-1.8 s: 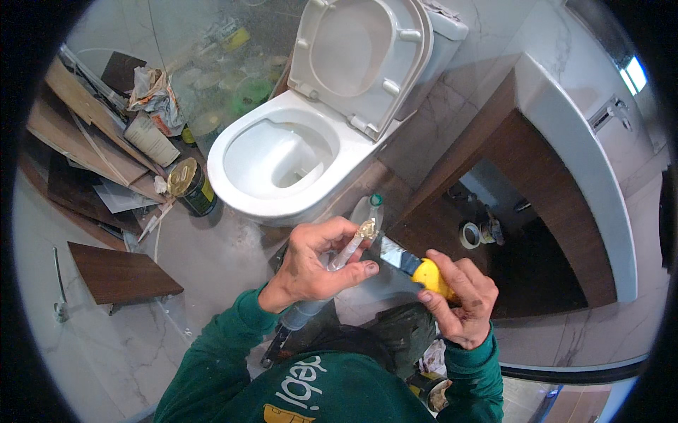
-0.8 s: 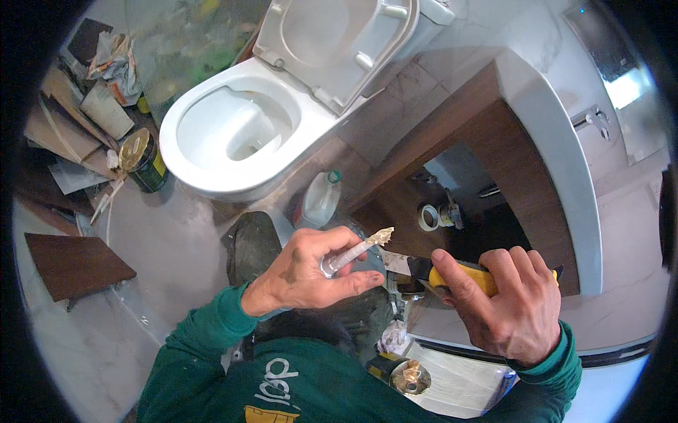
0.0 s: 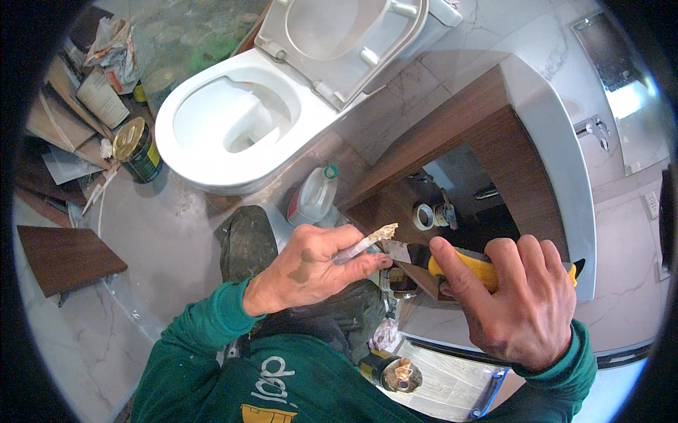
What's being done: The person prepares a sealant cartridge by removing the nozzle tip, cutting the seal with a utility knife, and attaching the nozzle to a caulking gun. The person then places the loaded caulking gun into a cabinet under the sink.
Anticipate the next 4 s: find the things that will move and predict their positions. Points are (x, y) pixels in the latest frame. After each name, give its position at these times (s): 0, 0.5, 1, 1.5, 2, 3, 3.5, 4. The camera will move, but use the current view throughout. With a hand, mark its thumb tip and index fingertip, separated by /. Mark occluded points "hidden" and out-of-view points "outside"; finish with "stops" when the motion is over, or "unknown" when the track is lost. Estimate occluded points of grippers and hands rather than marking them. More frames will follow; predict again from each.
caulking gun with sealant cartridge: (338, 259) (328, 258) (334, 259) (332, 250) (285, 294) (359, 287) (297, 258) (285, 277)
yellow utility knife: (479, 271) (494, 260) (471, 264) (524, 219) (438, 277) (433, 227) stops
crumpled beige tape wad: (386, 231) (381, 232) (388, 232) (376, 228) (336, 225) (326, 180) (320, 149) (335, 154)
left hand: (383, 266)/(365, 256) (378, 276)/(351, 264) (382, 275)/(358, 262) (377, 264)/(350, 262) (336, 253)/(325, 255) (359, 213)/(334, 231) (322, 176)/(329, 183) (312, 189)/(324, 190)
right hand: (476, 289)/(448, 244) (488, 285)/(474, 233) (462, 286)/(441, 243) (522, 232)/(504, 169) (435, 279)/(430, 272) (386, 224)/(390, 219) (351, 185)/(368, 152) (339, 174)/(352, 158)

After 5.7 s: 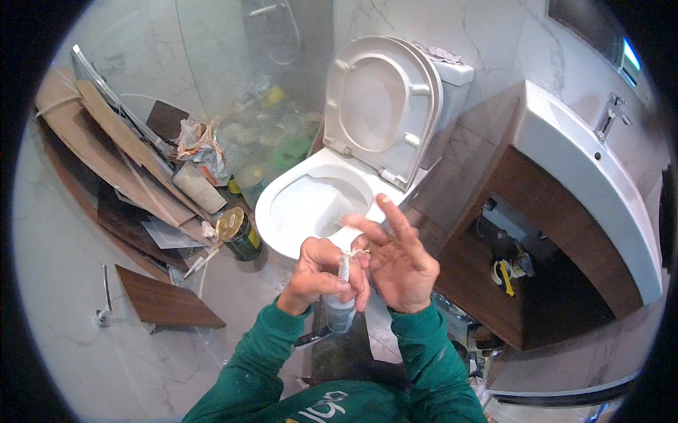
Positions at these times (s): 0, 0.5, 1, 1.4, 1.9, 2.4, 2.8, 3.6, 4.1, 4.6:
caulking gun with sealant cartridge: (339, 318) (342, 300) (391, 310) (417, 285) (421, 294) (431, 300) (434, 301) (444, 333) (476, 346) (486, 352)
crumpled beige tape wad: (355, 252) (335, 224) (328, 253) (287, 190) (379, 230) (387, 252) (368, 258) hidden hidden hidden
left hand: (338, 290)/(359, 288) (310, 239)/(348, 249) (318, 261)/(329, 265) (271, 187)/(286, 194) (372, 225)/(378, 209) (381, 241)/(387, 228) (366, 247)/(371, 239) (400, 342)/(410, 314) (459, 288)/(463, 288) (466, 284)/(465, 283)
right hand: (399, 237)/(364, 214) (324, 319)/(327, 285) (374, 328)/(375, 300) (398, 295)/(410, 273) (402, 309)/(411, 285) (414, 309)/(424, 285) (421, 313)/(429, 289) (431, 347)/(449, 322) (524, 418)/(516, 421) outside/(506, 420)

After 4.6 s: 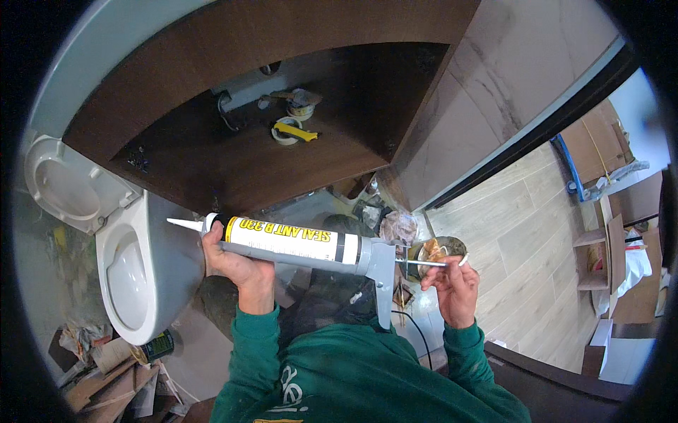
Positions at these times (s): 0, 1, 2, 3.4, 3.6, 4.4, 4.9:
caulking gun with sealant cartridge: (309, 247) (314, 193) (250, 140) (261, 138) (262, 139) (263, 150) (263, 154)
left hand: (211, 225)/(221, 216) (261, 170)/(280, 180) (232, 331)/(234, 336) (231, 322)/(233, 328) stops
right hand: (459, 262)/(442, 259) (343, 247)/(338, 250) (246, 158)/(249, 162) (263, 155)/(265, 161) (265, 159)/(265, 161) (272, 172)/(270, 171) (275, 178)/(273, 177)

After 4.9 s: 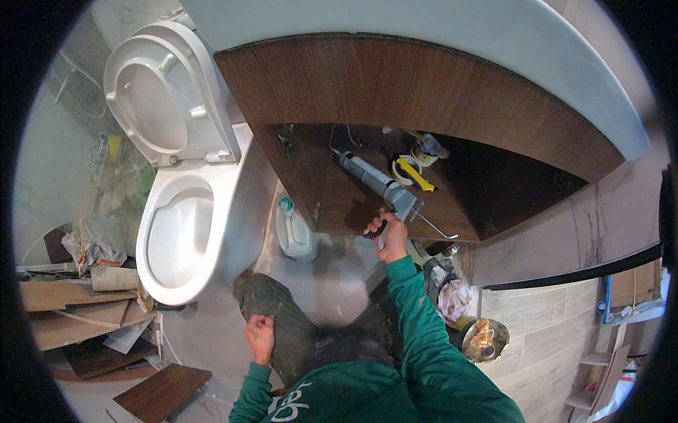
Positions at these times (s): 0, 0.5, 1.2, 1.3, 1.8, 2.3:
caulking gun with sealant cartridge: (379, 183) (380, 194) (381, 212) (381, 213) (379, 218) (383, 229)
right hand: (382, 211)/(379, 209) (383, 222)/(381, 220) (385, 243)/(382, 244) (386, 245)/(382, 245) (384, 251)/(383, 255) (387, 264)/(386, 269)

